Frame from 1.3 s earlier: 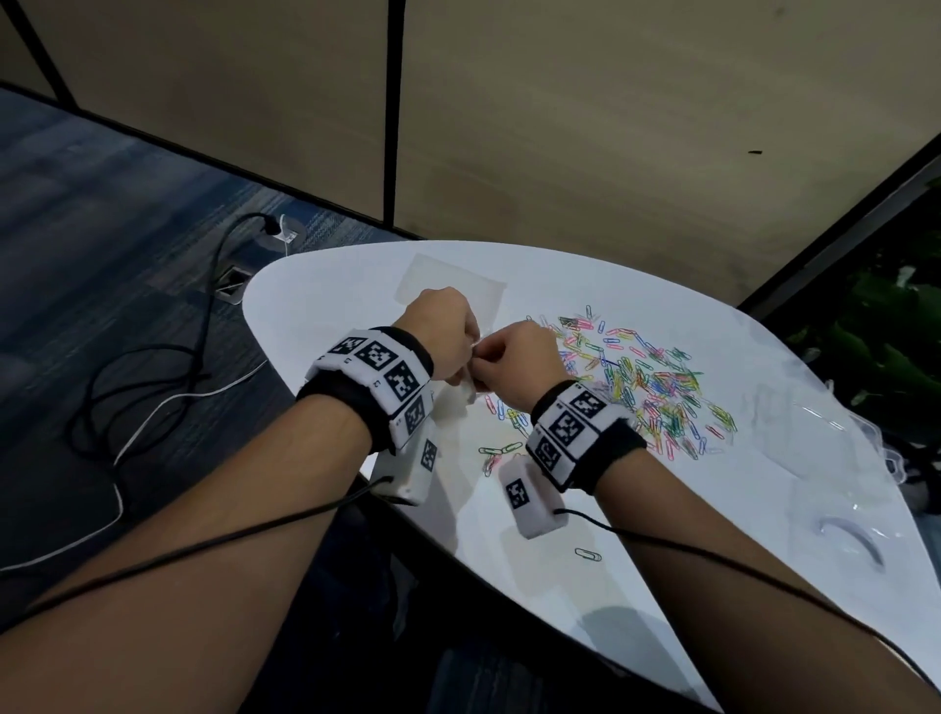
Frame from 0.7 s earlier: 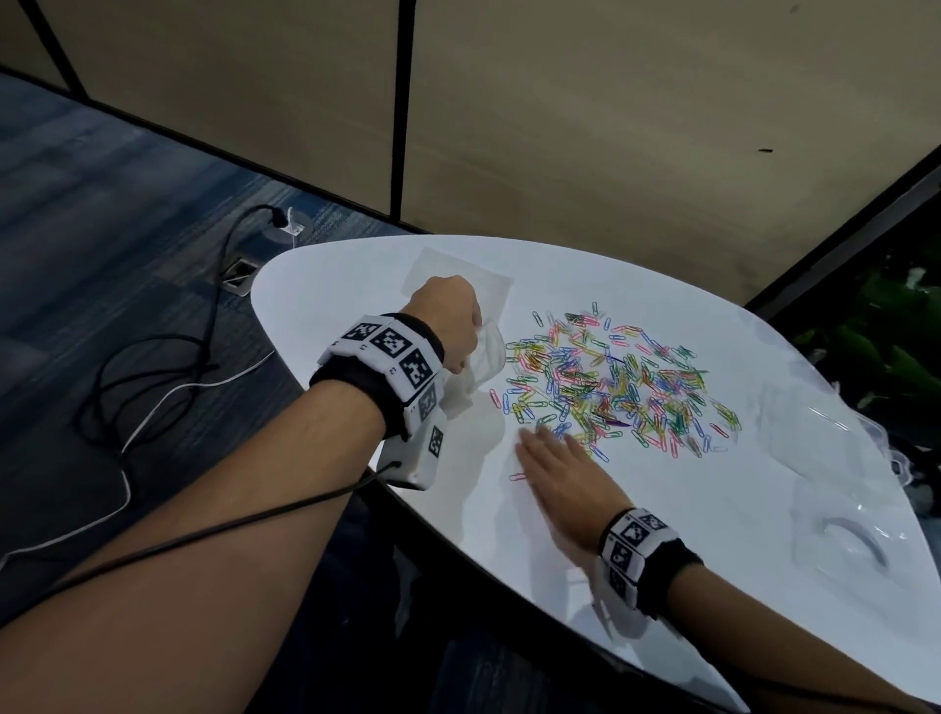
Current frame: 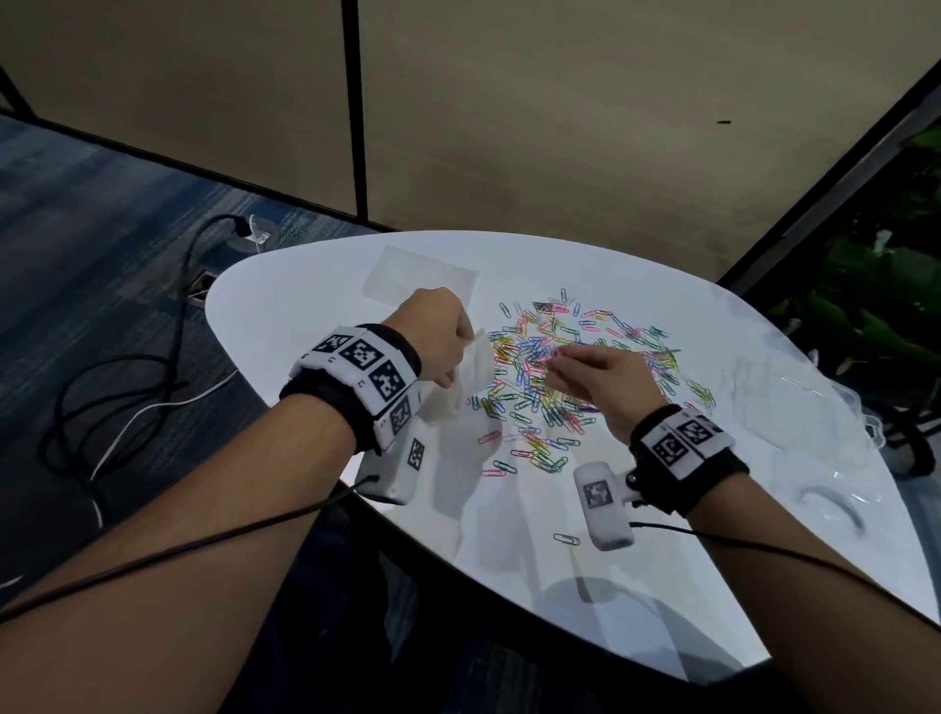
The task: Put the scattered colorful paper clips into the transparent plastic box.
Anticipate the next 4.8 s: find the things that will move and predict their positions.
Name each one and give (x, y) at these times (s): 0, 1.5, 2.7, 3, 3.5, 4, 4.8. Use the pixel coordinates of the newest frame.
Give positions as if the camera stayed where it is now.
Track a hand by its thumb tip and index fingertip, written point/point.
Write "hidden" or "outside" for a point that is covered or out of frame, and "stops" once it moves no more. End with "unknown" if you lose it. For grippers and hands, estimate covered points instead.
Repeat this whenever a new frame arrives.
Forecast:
small clear plastic bag: (462, 378) (468, 392) (480, 392) (465, 410) (445, 383) (432, 371) (442, 369)
left hand: (454, 332)/(467, 332) (461, 348)/(472, 351) (468, 344)/(480, 346) (467, 344)/(482, 352) (418, 326)/(439, 326) (405, 327)/(429, 324) (415, 331)/(438, 330)
right hand: (558, 363)/(555, 355) (542, 504)/(568, 476) (530, 333)/(521, 333) (490, 380)/(481, 383) (505, 486)/(547, 419) (511, 411)/(504, 376) (519, 332)/(514, 322)

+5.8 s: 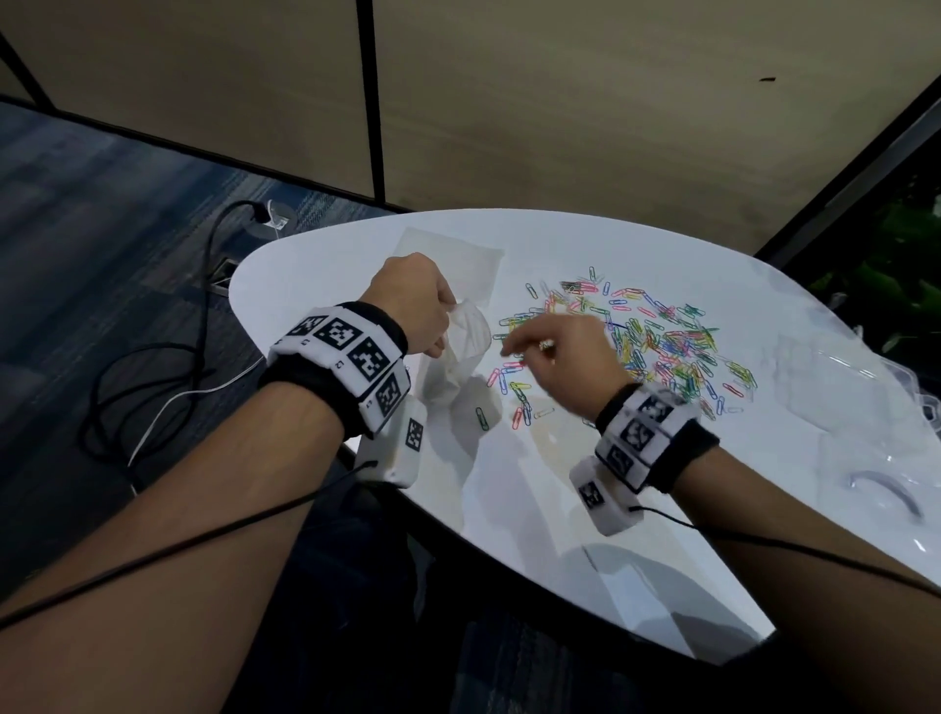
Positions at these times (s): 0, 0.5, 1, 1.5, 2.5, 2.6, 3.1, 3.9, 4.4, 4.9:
small clear plastic bag: (459, 350) (461, 354) (471, 355) (483, 361) (488, 363) (488, 361) (524, 368) (557, 377) (529, 378) (526, 376)
left hand: (424, 307)/(449, 303) (434, 315)/(457, 313) (448, 318)/(469, 319) (461, 323)/(480, 324) (469, 320)/(487, 322) (471, 318)/(486, 322) (508, 329)/(523, 330) (543, 329)/(556, 331) (505, 330)/(525, 326) (501, 326)/(522, 323)
right hand: (530, 344)/(501, 345) (491, 412)/(485, 368) (562, 411)/(561, 421) (525, 326)/(521, 323) (613, 434)/(598, 401) (610, 426)/(605, 415) (651, 352)/(647, 343) (622, 362)/(603, 353) (630, 535)/(655, 468) (610, 410)/(634, 370)

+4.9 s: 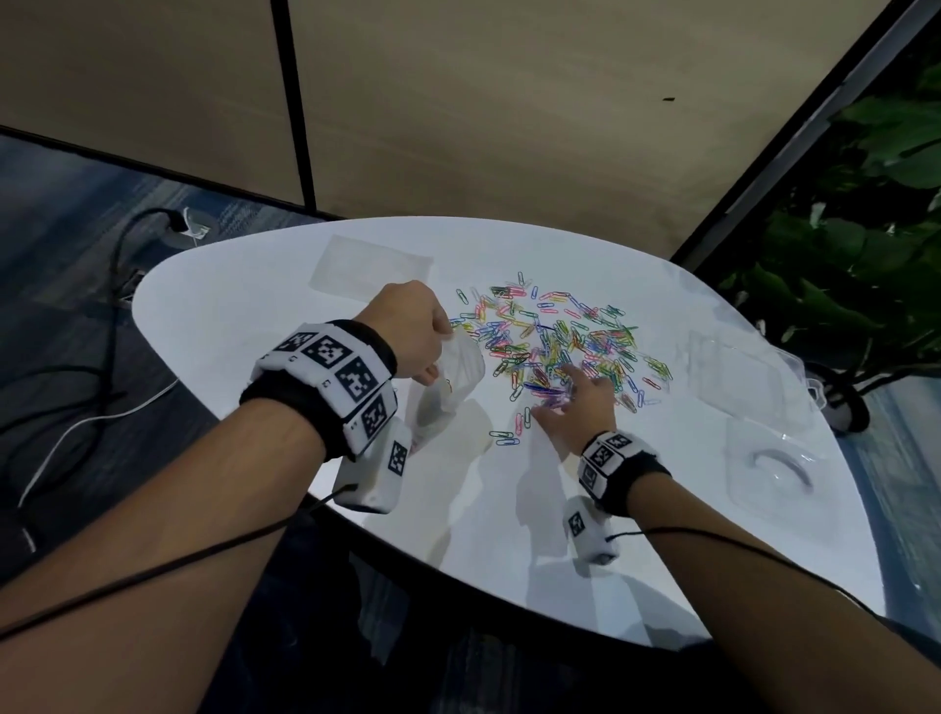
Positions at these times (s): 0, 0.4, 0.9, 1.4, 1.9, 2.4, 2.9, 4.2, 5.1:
small clear plastic bag: (451, 380) (457, 377) (468, 376) (459, 401) (465, 379) (472, 381) (473, 384) (409, 379) (425, 375)
left hand: (423, 332)/(445, 328) (429, 331)/(452, 328) (449, 335)/(464, 333) (458, 346)/(474, 348) (453, 335)/(466, 337) (460, 340)/(472, 344) (464, 347)/(451, 338) (386, 338)/(397, 330) (411, 329)/(419, 333)
right hand: (540, 409)/(562, 369) (557, 383)/(551, 393) (547, 321)/(535, 324) (474, 376)/(466, 383) (518, 462)/(492, 425) (558, 400)/(550, 389) (581, 346)/(580, 339) (521, 376)/(516, 339) (542, 309)/(541, 300)

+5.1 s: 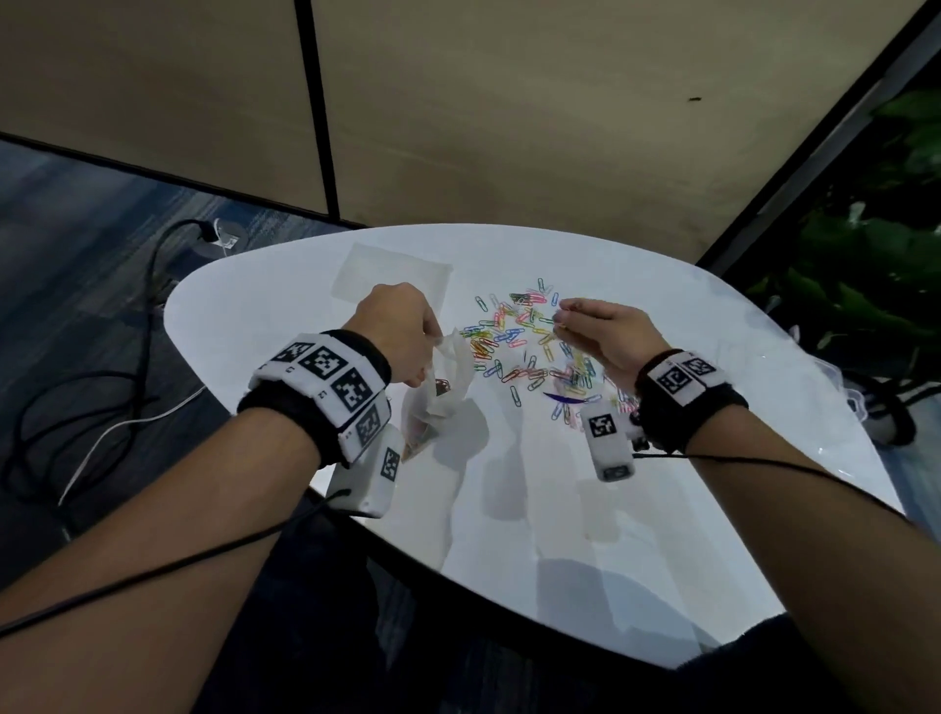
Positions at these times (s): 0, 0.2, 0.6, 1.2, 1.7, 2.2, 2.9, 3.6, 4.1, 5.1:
small clear plastic bag: (441, 386) (456, 385) (447, 416) (463, 393) (484, 397) (531, 418) (553, 456) (541, 418) (533, 419) (536, 435)
pile of colorful paper clips: (541, 346) (541, 346) (541, 346) (541, 346) (541, 346) (541, 346) (541, 346) (541, 346) (609, 344) (673, 340)
left hand: (427, 340)/(436, 343) (443, 347)/(453, 350) (454, 352)/(465, 362) (454, 345)/(460, 354) (475, 356)/(486, 362) (526, 372)/(534, 377) (554, 382)/(558, 400) (529, 359)/(538, 367) (520, 363)/(534, 363) (541, 367)/(553, 372)
right hand: (560, 319)/(559, 310) (507, 332)/(501, 318) (473, 388)/(462, 399) (551, 437)/(533, 407) (615, 427)/(604, 410) (646, 377)/(645, 372) (572, 403)/(559, 405) (594, 440)/(653, 417) (618, 388)/(630, 382) (556, 407)/(544, 397)

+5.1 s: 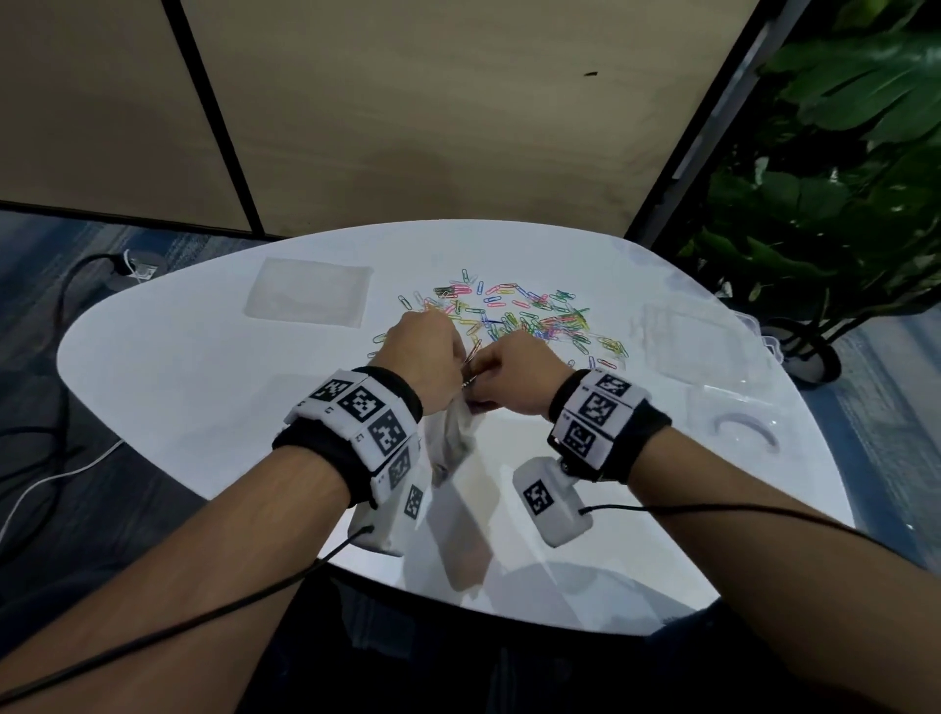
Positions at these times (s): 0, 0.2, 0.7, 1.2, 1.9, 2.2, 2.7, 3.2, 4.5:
small clear plastic bag: (456, 428) (454, 426) (455, 409) (443, 405) (442, 405) (442, 406) (436, 425) (428, 403) (442, 409)
pile of colorful paper clips: (518, 319) (518, 319) (518, 319) (507, 328) (512, 327) (492, 320) (492, 320) (506, 328) (501, 314)
left hand: (449, 360)/(465, 362) (442, 359)/(459, 368) (439, 350)/(456, 351) (425, 346)/(443, 348) (428, 345)/(441, 348) (424, 349)/(437, 350) (429, 348)/(444, 351) (402, 350)/(417, 346) (433, 349)/(439, 349)
right hand: (473, 397)/(461, 389) (474, 383)/(458, 377) (515, 354)/(500, 361) (522, 389)/(542, 356) (530, 360)/(526, 359) (508, 311)/(496, 310) (456, 384)/(441, 382) (524, 399)/(557, 355) (462, 363)/(461, 368)

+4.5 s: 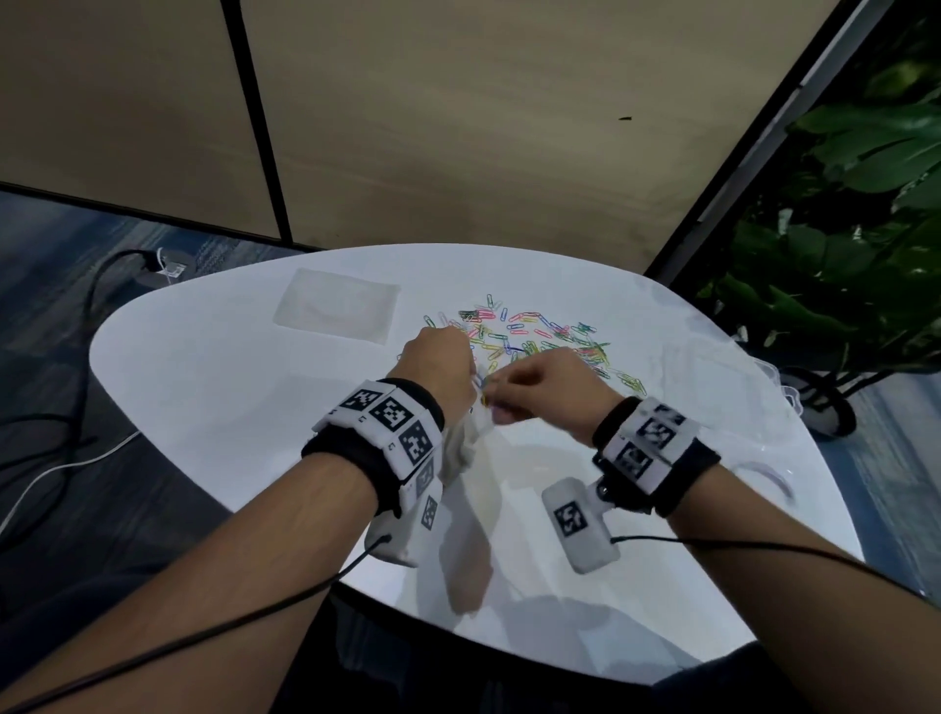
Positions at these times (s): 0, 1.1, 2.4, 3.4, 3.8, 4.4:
small clear plastic bag: (466, 434) (480, 421) (471, 441) (470, 404) (468, 399) (461, 401)
left hand: (463, 374)/(468, 374) (464, 376)/(481, 374) (470, 374)/(485, 378) (455, 354)/(473, 350) (453, 349)/(472, 349) (451, 354)/(455, 363)
right hand: (490, 390)/(488, 395) (594, 423)/(639, 416) (497, 398)/(492, 395) (593, 375)/(613, 370) (581, 353)/(572, 352) (569, 327)/(563, 328)

